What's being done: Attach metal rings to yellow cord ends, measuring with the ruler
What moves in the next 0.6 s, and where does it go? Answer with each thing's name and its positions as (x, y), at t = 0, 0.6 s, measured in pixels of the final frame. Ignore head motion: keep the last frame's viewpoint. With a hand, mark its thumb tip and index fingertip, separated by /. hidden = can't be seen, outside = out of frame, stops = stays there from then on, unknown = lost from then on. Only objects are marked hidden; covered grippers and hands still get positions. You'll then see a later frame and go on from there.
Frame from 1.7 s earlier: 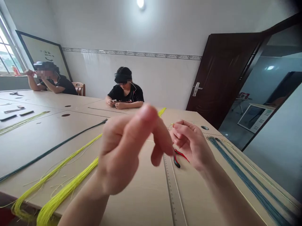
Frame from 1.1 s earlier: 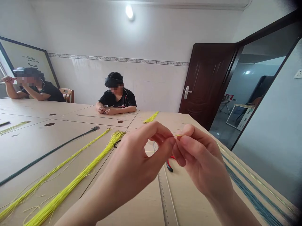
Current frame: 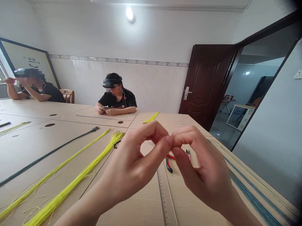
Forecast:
yellow cord with metal ring: (170, 136) (175, 141)
left hand: (172, 137)/(170, 153) (173, 143)/(176, 155)
right hand: (173, 150)/(171, 152) (179, 141)/(179, 147)

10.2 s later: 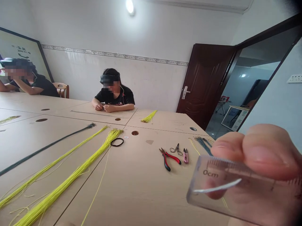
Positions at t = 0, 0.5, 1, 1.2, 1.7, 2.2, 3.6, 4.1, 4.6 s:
clear plastic ruler: hidden hidden (260, 162) (277, 168) (281, 183) (278, 183) hidden (148, 161) (141, 176)
yellow cord with metal ring: hidden hidden hidden (174, 140) (183, 142) (192, 152) (109, 143) (143, 145) (174, 148)

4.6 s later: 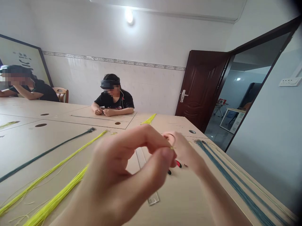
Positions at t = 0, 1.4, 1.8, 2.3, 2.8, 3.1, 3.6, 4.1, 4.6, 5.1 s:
yellow cord with metal ring: (172, 149) (189, 155) (188, 157) (189, 159) (190, 160) (190, 160) (191, 161) (190, 162) (193, 163) (193, 167)
left hand: (166, 147)/(172, 163) (175, 155)/(187, 168) (176, 155)/(189, 168) (173, 157)/(194, 166) (171, 157)/(190, 167) (173, 156)/(192, 167) (177, 155)/(190, 166) (174, 158)/(189, 167) (189, 165)/(190, 169) (183, 162)/(188, 175)

